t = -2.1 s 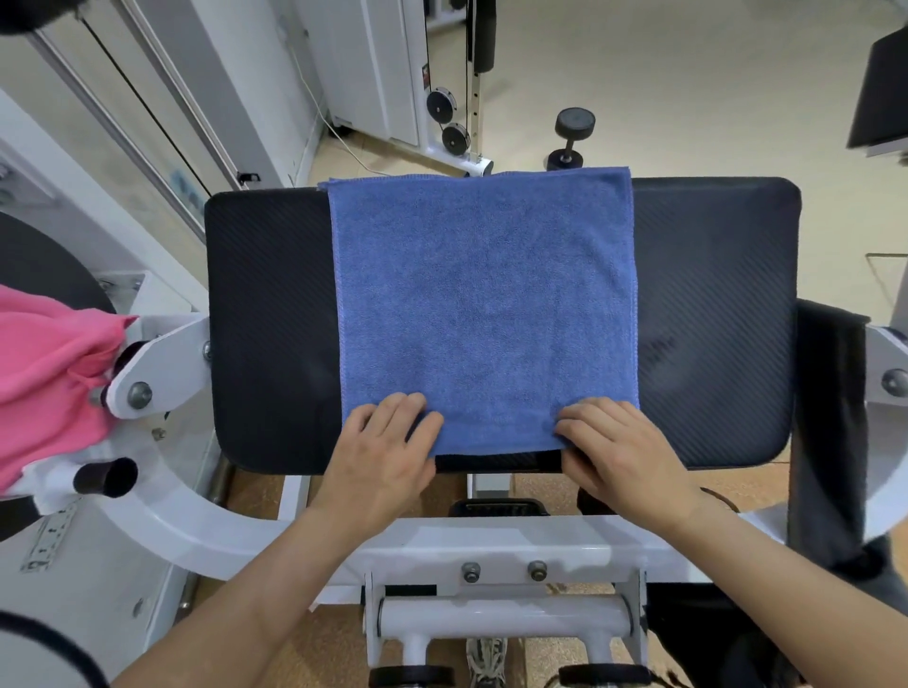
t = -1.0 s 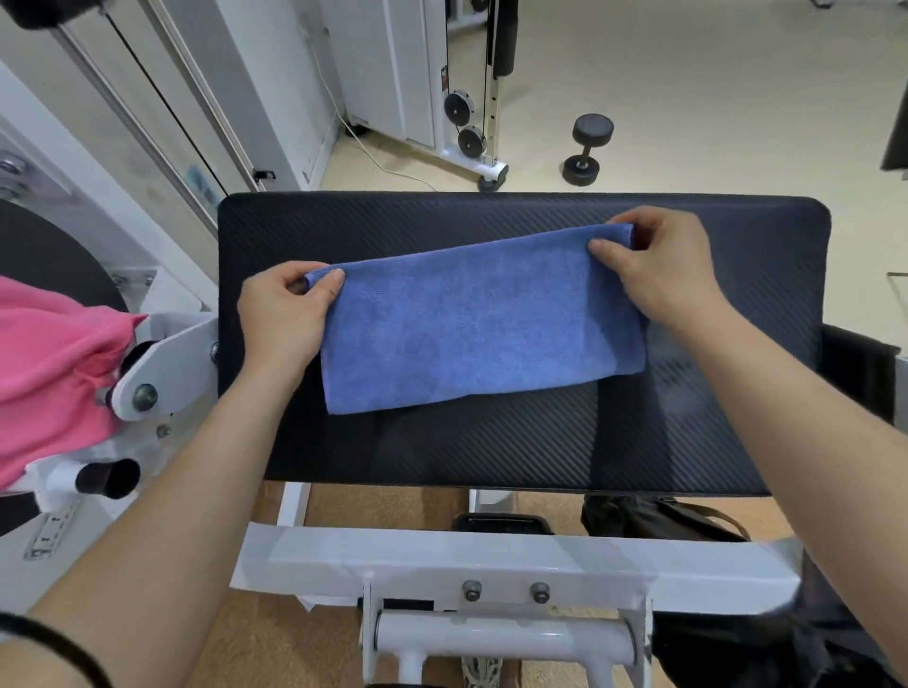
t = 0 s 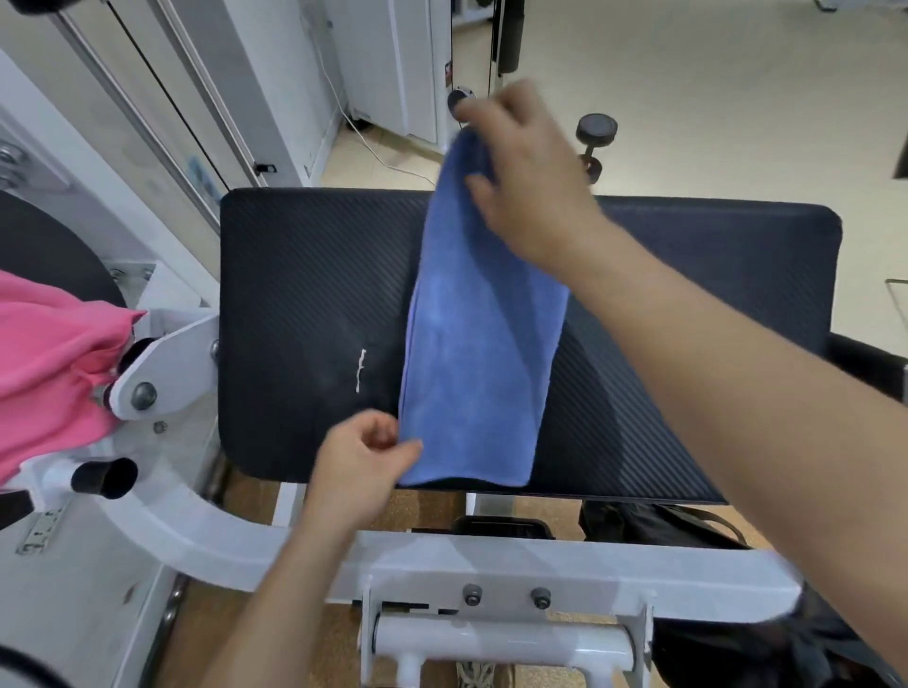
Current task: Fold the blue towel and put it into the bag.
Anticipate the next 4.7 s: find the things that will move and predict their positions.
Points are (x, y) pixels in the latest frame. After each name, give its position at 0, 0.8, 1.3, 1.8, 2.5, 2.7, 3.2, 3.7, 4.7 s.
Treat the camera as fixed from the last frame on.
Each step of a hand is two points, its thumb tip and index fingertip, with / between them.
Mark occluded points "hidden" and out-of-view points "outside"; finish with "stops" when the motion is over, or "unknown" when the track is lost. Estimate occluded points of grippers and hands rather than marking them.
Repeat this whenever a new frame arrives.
small blue towel: (480, 323) (462, 373) (462, 370) (457, 431) (444, 391) (444, 387) (457, 389) (467, 411) (449, 363)
left hand: (416, 449)/(408, 451) (420, 497)/(394, 461) (473, 511)/(492, 466) (455, 503)/(437, 518) (391, 344)/(395, 349) (391, 335)/(388, 339) (403, 346)/(398, 309) (476, 371)/(453, 374) (419, 384)/(419, 321)
right hand: (489, 175)/(467, 128) (511, 475)/(501, 473) (502, 478)/(540, 427) (496, 503)/(496, 496) (483, 330)/(501, 347) (482, 320)/(498, 334) (479, 330)/(492, 293) (488, 392)/(478, 346) (441, 402)/(449, 348)

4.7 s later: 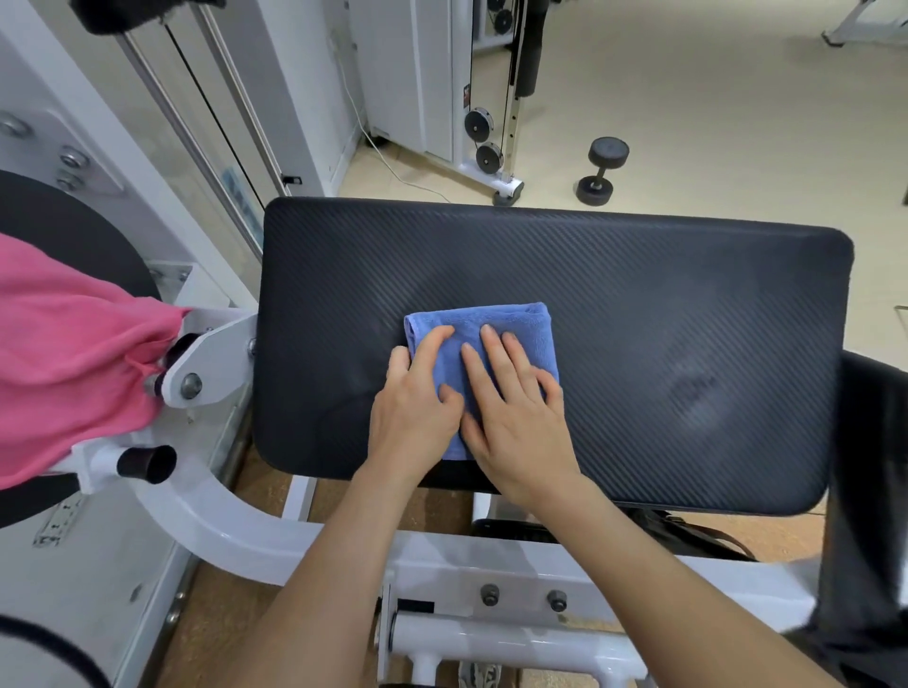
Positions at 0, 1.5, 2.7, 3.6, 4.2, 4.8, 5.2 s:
small blue towel: (475, 366) (481, 382) (493, 397) outside outside outside outside
black backpack: (851, 645) (851, 645) (851, 645) (851, 645) (851, 645) outside (792, 643)
left hand: (446, 385)/(449, 325) (454, 366)/(460, 364) (447, 377)/(441, 359) outside outside outside outside
right hand: (467, 403)/(475, 352) (490, 402)/(484, 391) (525, 389)/(539, 367) outside outside outside outside

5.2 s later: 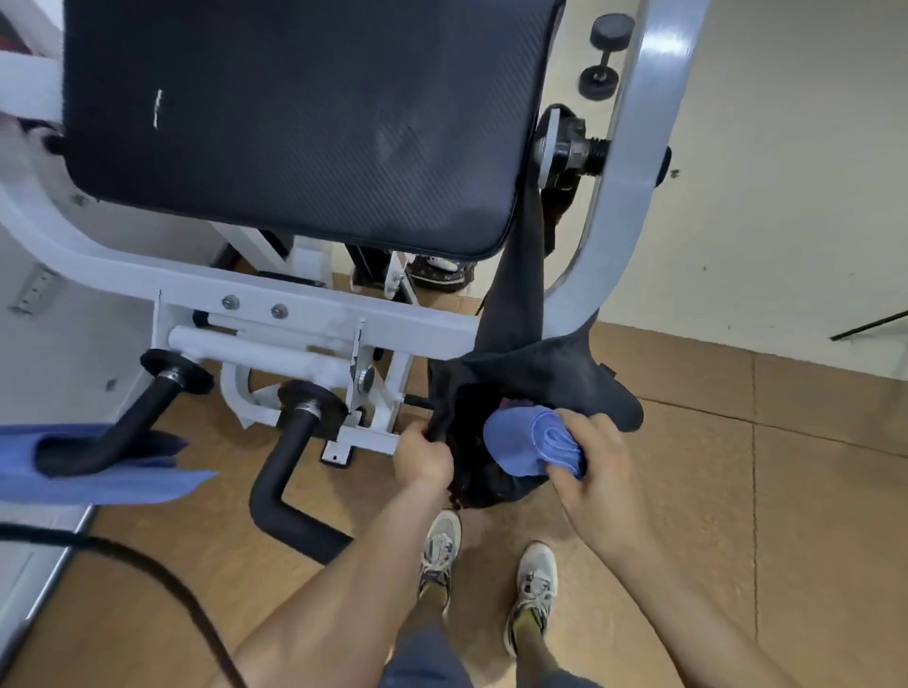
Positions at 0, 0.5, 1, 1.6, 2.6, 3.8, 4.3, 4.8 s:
small blue towel: (532, 441) (522, 468) hidden hidden hidden hidden hidden hidden
black backpack: (511, 404) (528, 438) (531, 443) (569, 437) (477, 366) (422, 340) (393, 342) (415, 337)
left hand: (431, 441)/(433, 433) (469, 406)/(470, 444) (457, 385)/(476, 400) (538, 410)/(548, 373) (380, 248)/(372, 240) (329, 249)/(328, 207) (522, 291)/(468, 208) (349, 237)/(392, 178)
right hand: (551, 458)/(541, 422) (538, 470)/(523, 429) (481, 457)/(469, 448) (614, 371)/(602, 312) (620, 269)/(644, 194) (506, 161)/(561, 77) (490, 241)/(501, 135) (600, 235)/(603, 177)

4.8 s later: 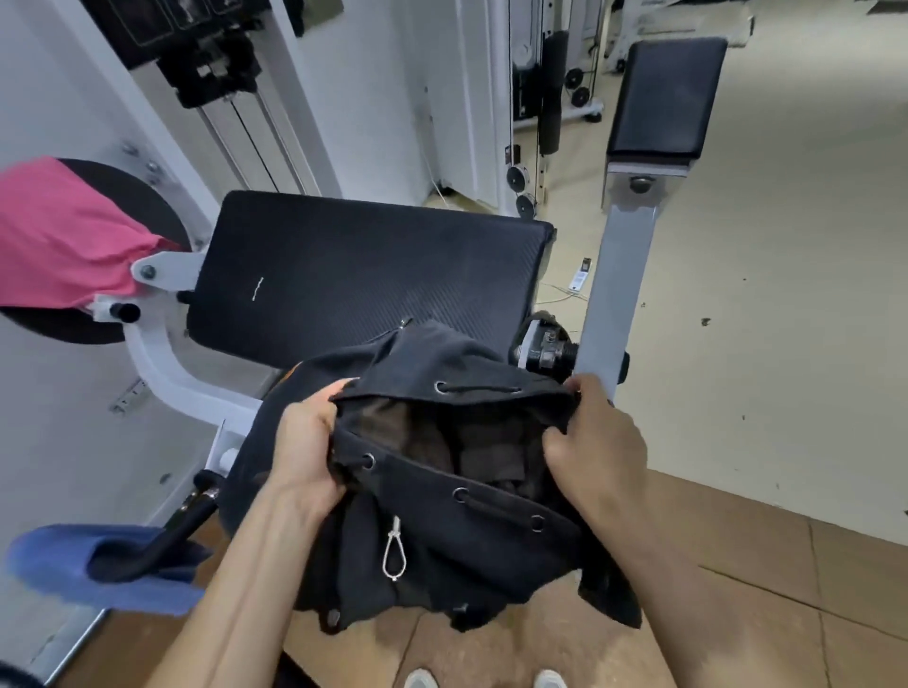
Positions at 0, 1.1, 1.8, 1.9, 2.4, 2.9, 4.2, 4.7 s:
long blue towel with logo: (85, 570) (85, 570) (40, 596) (54, 589) (84, 564) outside outside outside
black backpack: (426, 475) (460, 476) stops
left hand: (357, 420)/(390, 386) (163, 582)/(200, 562) outside outside (16, 523)/(15, 532) outside outside outside
right hand: (559, 427)/(563, 381) (241, 503)/(223, 496) outside outside/(3, 537) (25, 533)/(37, 513) outside outside outside

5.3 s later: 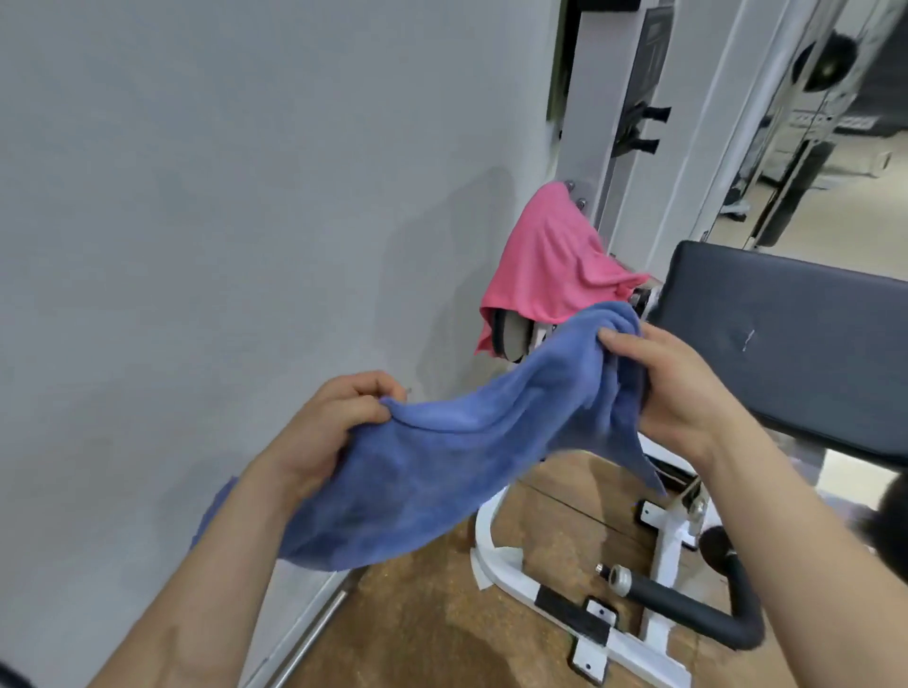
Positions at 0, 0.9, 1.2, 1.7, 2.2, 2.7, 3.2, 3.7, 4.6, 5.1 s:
long blue towel with logo: (461, 454) (768, 454) (744, 429) (774, 401) (902, 424) (865, 431) (879, 432) (834, 404) (840, 400) (807, 361)
left hand: (397, 420)/(405, 412) (831, 338)/(821, 296) (767, 297)/(730, 311) (839, 223)/(827, 240) outside (832, 366)/(824, 357) (819, 369)/(810, 362) (689, 275)/(689, 275) (695, 240)/(703, 232) outside
right hand: (592, 340)/(579, 326) outside outside outside outside outside (903, 335)/(903, 329) (889, 339)/(900, 330) outside outside

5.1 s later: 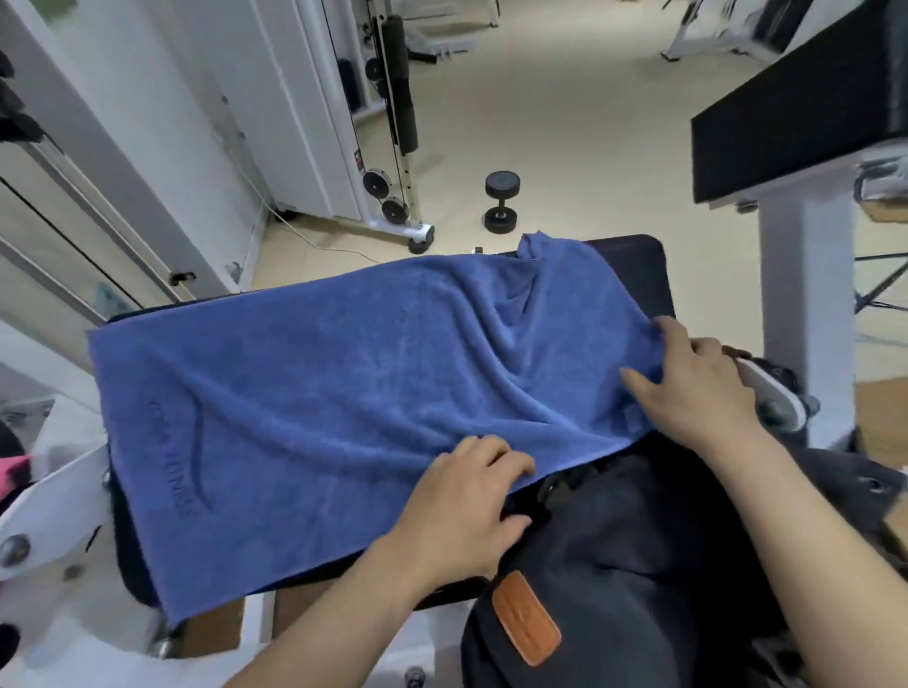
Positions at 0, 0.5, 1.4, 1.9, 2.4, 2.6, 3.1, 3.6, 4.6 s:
long blue towel with logo: (383, 404) (412, 402) (435, 412) (414, 388) (392, 413) (392, 413) (392, 413) (392, 413) (465, 412)
black backpack: (653, 567) (653, 567) (653, 567) (653, 567) (662, 623) (717, 655) (709, 607) (780, 569) (780, 569)
left hand: (523, 502)/(530, 464) (469, 509)/(488, 523) (476, 269)/(493, 258) (557, 535)/(514, 552) (572, 657)/(542, 603) outside outside/(650, 683) (563, 554)/(568, 516) (556, 229)/(544, 231)
right hand: (624, 374)/(658, 325) (716, 369)/(690, 374) (641, 228)/(645, 233) (656, 346)/(673, 304) outside outside/(829, 684) outside/(827, 662) (707, 564)/(698, 533) (701, 447)/(695, 412)

